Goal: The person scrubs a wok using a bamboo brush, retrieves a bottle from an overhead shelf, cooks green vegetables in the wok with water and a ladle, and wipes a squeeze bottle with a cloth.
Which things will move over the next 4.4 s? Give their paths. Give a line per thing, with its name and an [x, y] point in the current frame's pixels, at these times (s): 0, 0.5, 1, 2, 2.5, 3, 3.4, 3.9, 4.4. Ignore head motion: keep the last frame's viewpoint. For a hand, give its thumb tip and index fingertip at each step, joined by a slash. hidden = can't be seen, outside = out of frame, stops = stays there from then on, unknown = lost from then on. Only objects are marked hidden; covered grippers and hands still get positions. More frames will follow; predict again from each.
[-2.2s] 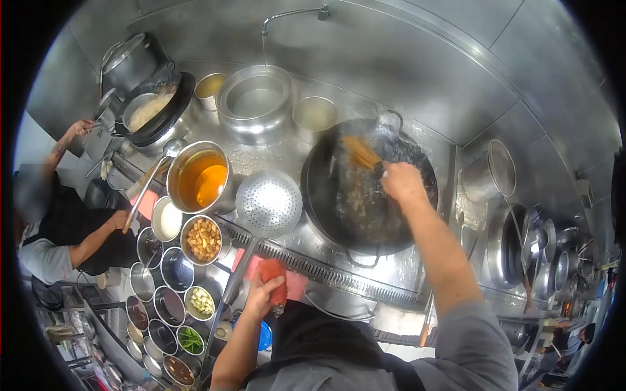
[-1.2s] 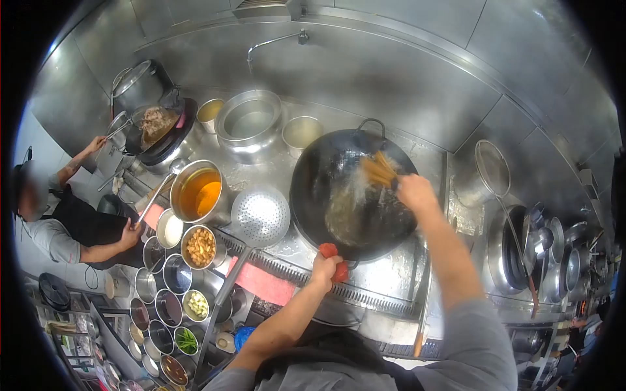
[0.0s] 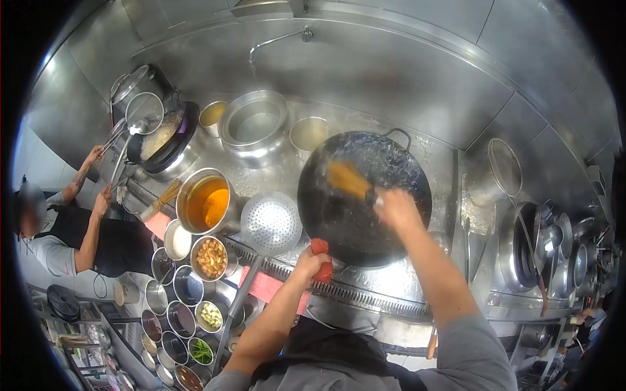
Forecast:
black wok: [364, 198] [365, 198] [365, 198] [366, 201] [352, 208] [348, 202] [362, 210] [370, 211] [370, 197]
bamboo wok brush: [358, 186] [360, 221] [363, 178] [435, 217] [402, 283] [373, 296] [375, 298] [425, 296] [414, 301]
red cloth: [321, 259] [321, 259] [321, 259] [322, 260] [294, 272] [286, 274] [297, 293] [317, 276] [346, 270]
left hand: [329, 255]/[325, 245] [328, 255]/[325, 244] [328, 255]/[326, 247] [328, 254]/[327, 244] [300, 268]/[301, 253] [289, 275]/[291, 257] [298, 297]/[296, 279] [323, 279]/[323, 268] [346, 262]/[341, 254]
right hand: [380, 204]/[380, 192] [390, 240]/[390, 222] [389, 193]/[389, 177] [460, 246]/[466, 231] [430, 313]/[435, 295] [399, 328]/[400, 312] [402, 329]/[403, 311] [429, 324]/[435, 316] [445, 332]/[449, 323]

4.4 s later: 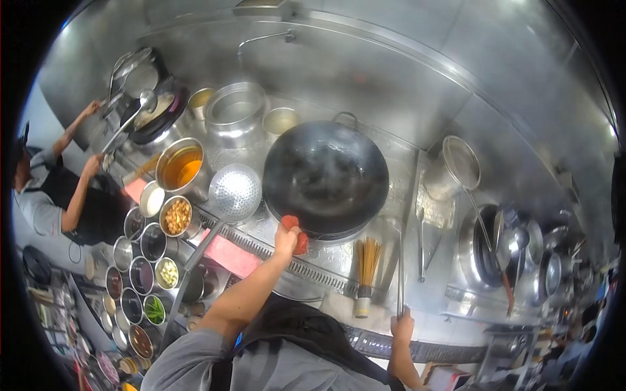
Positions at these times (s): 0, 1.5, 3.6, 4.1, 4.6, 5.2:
red cloth: [294, 234] [232, 257] stops
long steel ladle: [401, 264] [293, 134] hidden hidden hidden [415, 252]
small steel bowl: hidden hidden hidden outside outside [254, 229]
bunch of leafy green vegetables: hidden hidden hidden hidden outside [252, 196]
left hand: [295, 226]/[292, 221] [221, 293]/[211, 284] [249, 345]/[247, 342] unknown
right hand: [397, 316]/[401, 307] [296, 153]/[294, 153] [402, 229]/[407, 212] unknown

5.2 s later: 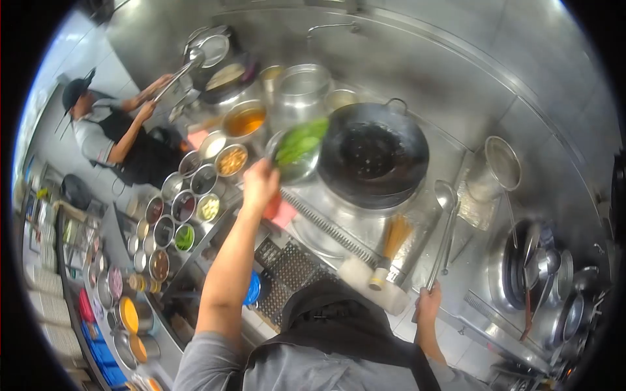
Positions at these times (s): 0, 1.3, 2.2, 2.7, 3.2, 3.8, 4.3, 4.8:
long steel ladle: [443, 239] [295, 87] [432, 169] hidden hidden hidden hidden hidden
small steel bowl: [293, 156] [226, 205] [288, 262] [235, 347] outside stops
bunch of leafy green vegetables: [300, 143] [368, 156] [368, 156] [368, 156] [368, 156] hidden hidden hidden
left hand: [272, 169]/[269, 169] [216, 223]/[216, 219] [272, 277]/[274, 272] [233, 361]/[233, 358] outside outside outside outside
right hand: [423, 287]/[432, 276] [299, 94]/[300, 96] [428, 215]/[437, 197] [392, 289]/[396, 281] [282, 344]/[285, 339] [385, 367]/[380, 361] outside outside

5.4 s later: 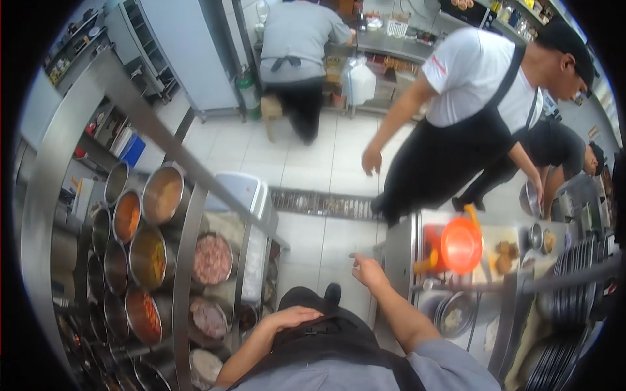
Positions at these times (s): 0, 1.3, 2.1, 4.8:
left hand: [318, 312]/[322, 313] [363, 102]/[361, 105] [474, 73]/[474, 76] [556, 33]/[555, 32]
right hand: [355, 268]/[353, 258] [435, 129]/[435, 131] [462, 138]/[462, 141] [532, 143]/[532, 144]

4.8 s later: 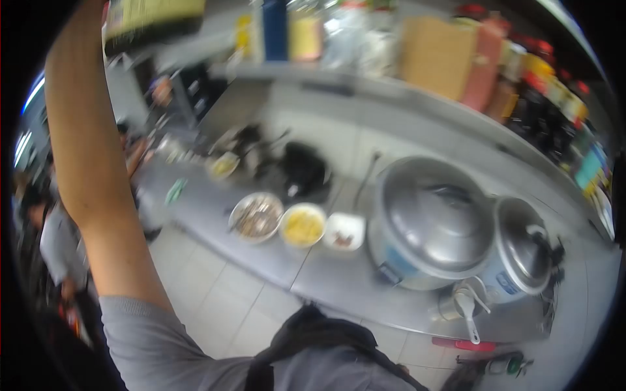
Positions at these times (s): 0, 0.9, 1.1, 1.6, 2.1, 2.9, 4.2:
large dark bottle with yellow cap: [154, 22] [142, 303] [131, 298] [120, 270] [111, 225] [87, 229] [62, 283]
right hand: [389, 367]/[390, 368] [232, 296]/[234, 296] [191, 274]/[193, 274] [145, 207]/[146, 207] [125, 204]/[126, 205] [84, 201]/[87, 198] [31, 236]/[30, 235]

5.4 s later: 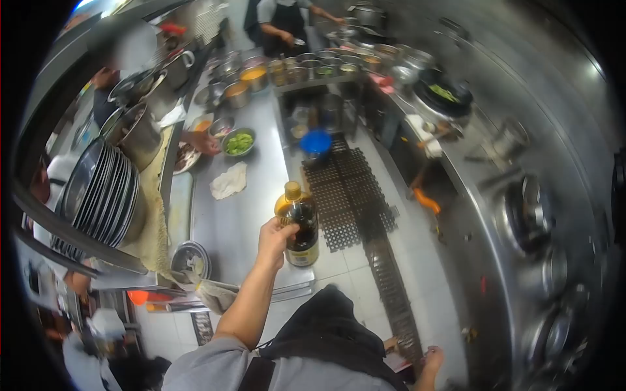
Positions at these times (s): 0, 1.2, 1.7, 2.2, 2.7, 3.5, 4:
large dark bottle with yellow cap: [298, 225] [233, 181] stops
squeeze bottle with yellow and blue bands: [278, 73] [278, 73] [278, 73] [276, 72] [257, 59] [285, 94] [297, 94]
left hand: [297, 224]/[295, 220] [291, 170]/[283, 170] [269, 124]/[264, 124] [278, 121]/[273, 123] [272, 62]/[251, 65] [288, 82]/[266, 81] [295, 77]/[283, 81]
right hand: [430, 348]/[428, 345] [361, 111]/[360, 113] [287, 74]/[291, 68] [274, 70]/[279, 65] [257, 46]/[247, 52] [301, 93]/[277, 104] [311, 95]/[290, 103]

